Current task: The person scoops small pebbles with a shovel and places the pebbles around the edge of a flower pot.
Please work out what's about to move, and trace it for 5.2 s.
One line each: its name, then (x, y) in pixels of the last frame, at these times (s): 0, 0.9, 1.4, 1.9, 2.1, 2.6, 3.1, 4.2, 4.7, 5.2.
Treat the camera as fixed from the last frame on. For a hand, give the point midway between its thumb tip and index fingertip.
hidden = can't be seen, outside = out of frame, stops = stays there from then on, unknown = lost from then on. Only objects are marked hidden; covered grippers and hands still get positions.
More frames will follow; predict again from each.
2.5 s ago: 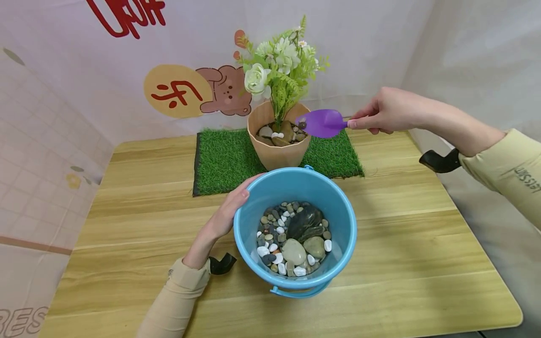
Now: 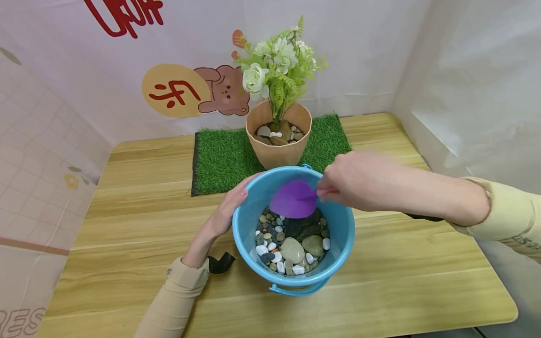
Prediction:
purple shovel with pink handle: (298, 199) (286, 216) (280, 225) (280, 227) (280, 227) (279, 224) (287, 215) (321, 126) (323, 111) (320, 106)
scoop of tan and reddish pebbles: hidden hidden hidden (261, 232) (260, 233) (254, 229) (260, 220) (298, 123) (302, 109) hidden

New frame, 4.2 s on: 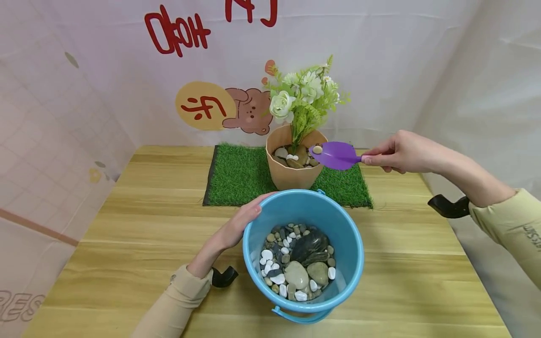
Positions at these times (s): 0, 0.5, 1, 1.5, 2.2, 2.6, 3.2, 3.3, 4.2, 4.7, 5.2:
purple shovel with pink handle: (339, 156) (342, 142) (339, 137) (344, 138) (339, 158) (317, 201) (304, 221) (303, 221) (297, 234) (294, 242) (286, 250)
scoop of tan and reddish pebbles: (317, 149) (321, 137) hidden hidden hidden hidden hidden hidden hidden hidden hidden
right hand: (366, 164) (363, 148) (359, 141) (365, 142) (367, 164) (346, 204) (326, 223) (325, 222) unknown

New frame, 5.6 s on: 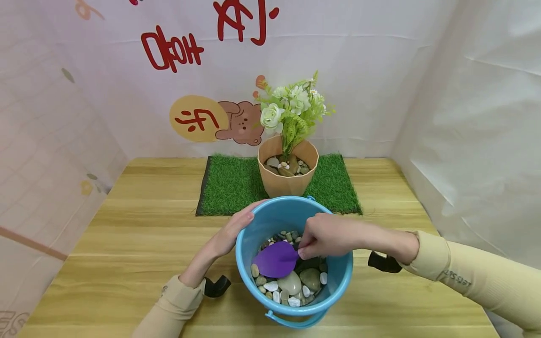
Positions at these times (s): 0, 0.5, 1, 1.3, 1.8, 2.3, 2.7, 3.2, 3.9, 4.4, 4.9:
purple shovel with pink handle: (279, 259) (283, 267) (301, 227) (320, 184) (326, 153) (327, 143) (340, 151) (361, 180) (361, 221) (360, 228) (358, 230)
small oval tan pebble: (254, 270) (259, 277) (272, 231) (294, 182) (306, 151) hidden hidden hidden hidden hidden hidden
right hand: (309, 261) (310, 266) (330, 231) (348, 194) (344, 157) (349, 153) (360, 159) (384, 193) (380, 233) (378, 240) (378, 256)

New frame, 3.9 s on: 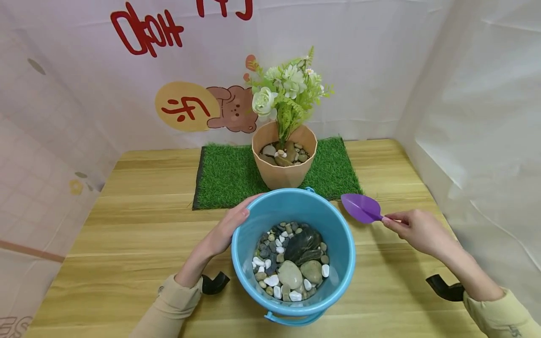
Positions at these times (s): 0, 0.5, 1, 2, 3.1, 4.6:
peach flower pot with white flowers: (284, 159) (284, 159) (284, 159) (284, 159) (284, 159) (307, 153)
left hand: (258, 202) (258, 202) (259, 202) (258, 202) (245, 145) (280, 140)
right hand: (384, 221) (382, 227) (382, 244) (371, 250) (329, 147) unknown

